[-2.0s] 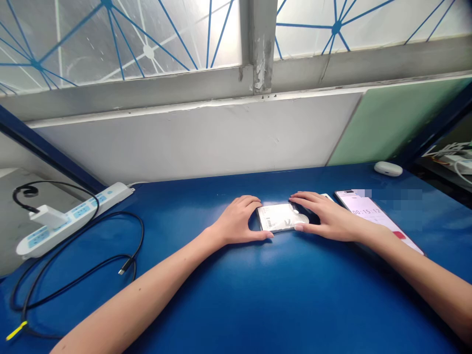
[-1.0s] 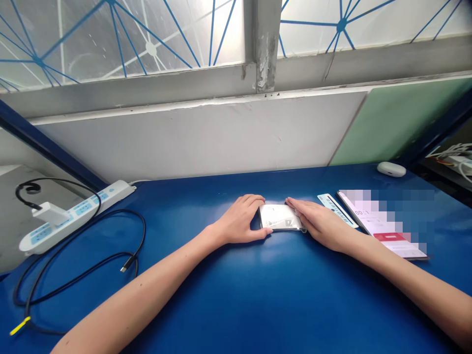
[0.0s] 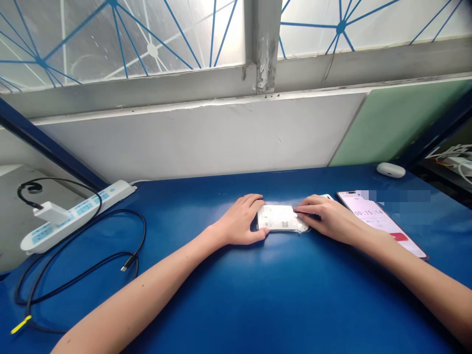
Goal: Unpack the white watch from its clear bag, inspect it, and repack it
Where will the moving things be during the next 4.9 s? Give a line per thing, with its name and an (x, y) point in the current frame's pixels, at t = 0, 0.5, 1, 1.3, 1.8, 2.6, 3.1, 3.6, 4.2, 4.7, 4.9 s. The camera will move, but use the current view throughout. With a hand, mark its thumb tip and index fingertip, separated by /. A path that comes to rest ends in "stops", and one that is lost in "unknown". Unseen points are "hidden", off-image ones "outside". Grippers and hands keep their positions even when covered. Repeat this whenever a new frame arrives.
white wristwatch: hidden hidden hidden hidden hidden (295, 214) (300, 219) (295, 216) (314, 184) (318, 183) (311, 192)
left hand: (267, 232)/(268, 207) (273, 235)/(270, 209) (272, 230)/(269, 207) (272, 230)/(270, 208) (271, 231)/(269, 208) (270, 229)/(267, 207) (269, 229)/(267, 207) (268, 230)/(267, 206) (268, 233)/(267, 206) (271, 232)/(270, 205) (270, 228)/(264, 196)
right hand: (300, 215)/(291, 214) (296, 221)/(285, 214) (291, 224)/(284, 219) (291, 223)/(283, 217) (292, 221)/(286, 216) (295, 224)/(289, 209) (294, 228)/(296, 218) (294, 221)/(286, 214) (319, 189)/(310, 182) (321, 192)/(314, 178) (313, 200)/(303, 187)

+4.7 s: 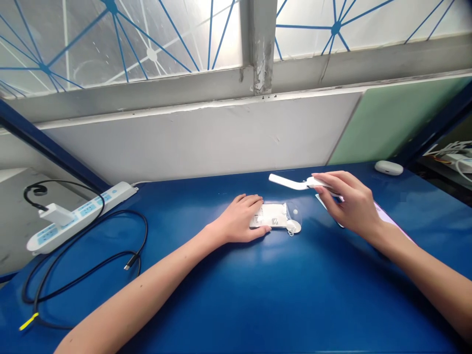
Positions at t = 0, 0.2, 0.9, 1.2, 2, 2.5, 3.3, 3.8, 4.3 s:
white wristwatch: (315, 182) (308, 191) (293, 201) (282, 160) (268, 178) (267, 180) (268, 177) (266, 174) (275, 171)
clear plastic bag with white label: (274, 215) (274, 215) (287, 220) stops
left hand: (270, 230)/(269, 204) (268, 226)/(263, 195) (280, 218)/(287, 214) (279, 198)/(286, 204) (278, 203)/(289, 214) (275, 204)/(289, 213) (274, 203)/(288, 216) (277, 201)/(285, 211) (281, 204)/(287, 210)
right hand: (319, 191)/(311, 177) (310, 198)/(301, 186) (296, 201)/(293, 196) (267, 167)/(269, 170) (265, 170)/(248, 173) (264, 169)/(246, 182) (265, 169)/(247, 179) (268, 167)/(252, 172) (262, 174)/(254, 172)

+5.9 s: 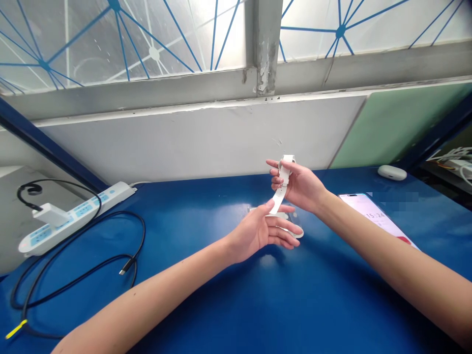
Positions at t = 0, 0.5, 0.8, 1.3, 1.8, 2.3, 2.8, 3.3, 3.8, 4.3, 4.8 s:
white wristwatch: (286, 167) (271, 177) (270, 180) (270, 188) (274, 191) (274, 193) (273, 193) (273, 193) (272, 191) (273, 189) (276, 188)
left hand: (275, 197)/(296, 212) (273, 201)/(278, 198) (271, 198)/(274, 196) (282, 203)/(286, 213) (287, 207)/(289, 221) (290, 207)/(297, 225) (287, 206)/(294, 221) (286, 205)/(292, 223) stops
right hand: (279, 162)/(270, 161) (271, 162)/(263, 166) (264, 173)/(261, 178) (263, 172)/(253, 179) (266, 167)/(253, 175) (267, 169)/(249, 177) (268, 168)/(251, 176) (267, 168)/(250, 176) (271, 163)/(251, 173) (264, 177)/(253, 170) (269, 168)/(254, 167)

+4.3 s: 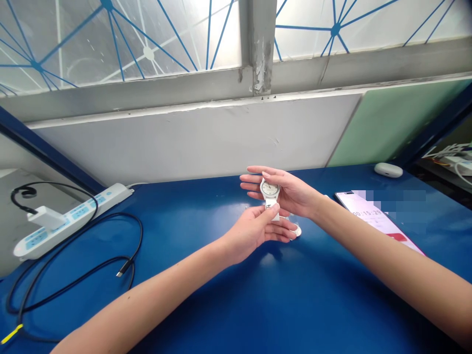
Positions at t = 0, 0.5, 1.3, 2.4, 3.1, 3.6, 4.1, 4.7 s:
white wristwatch: (270, 189) (273, 187) (271, 188) (278, 212) (293, 206) (286, 210) (283, 215) (286, 215)
clear plastic bag with white label: (288, 221) (288, 221) (288, 221) (288, 221) (277, 217) (277, 213) (277, 217) (278, 217)
left hand: (281, 204)/(289, 217) (281, 202)/(287, 219) (280, 203)/(288, 217) (277, 221)/(281, 211) (276, 231)/(271, 198) (272, 225)/(272, 200) (275, 229)/(275, 209) (274, 229)/(275, 210)
right hand: (261, 176)/(249, 169) (266, 167)/(251, 167) (267, 163)/(249, 171) (296, 224)/(282, 211) (311, 210)/(300, 205) (299, 217)/(290, 212) (294, 223)/(283, 219) (299, 214)/(289, 209)

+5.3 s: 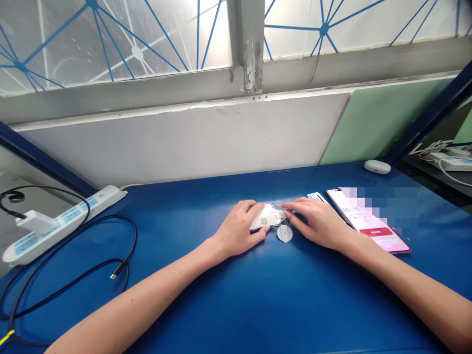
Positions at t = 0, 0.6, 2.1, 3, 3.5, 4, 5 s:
right hand: (288, 214)/(280, 210) (282, 225)/(271, 197) (284, 228)/(272, 217) (281, 231)/(270, 215) (279, 233)/(266, 216) (276, 235)/(266, 218) (279, 219)/(266, 214)

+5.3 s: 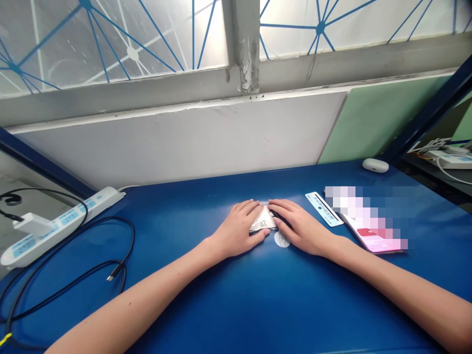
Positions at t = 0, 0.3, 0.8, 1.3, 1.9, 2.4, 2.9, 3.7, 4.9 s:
clear plastic bag with white label: (263, 219) (263, 220) (268, 221) (265, 217) (270, 229) stops
left hand: (268, 233)/(268, 208) (272, 240)/(266, 208) (270, 234)/(273, 212) (257, 229)/(271, 213) (269, 250)/(270, 199) (274, 243)/(264, 205) (273, 254)/(264, 205) (267, 255)/(266, 209) (265, 255)/(264, 202)
right hand: (275, 221)/(265, 209) (275, 222)/(265, 206) (284, 211)/(271, 209) (281, 218)/(277, 215) (278, 206)/(274, 213) (277, 226)/(269, 206) (282, 251)/(269, 205) (283, 250)/(270, 203) (283, 250)/(269, 200)

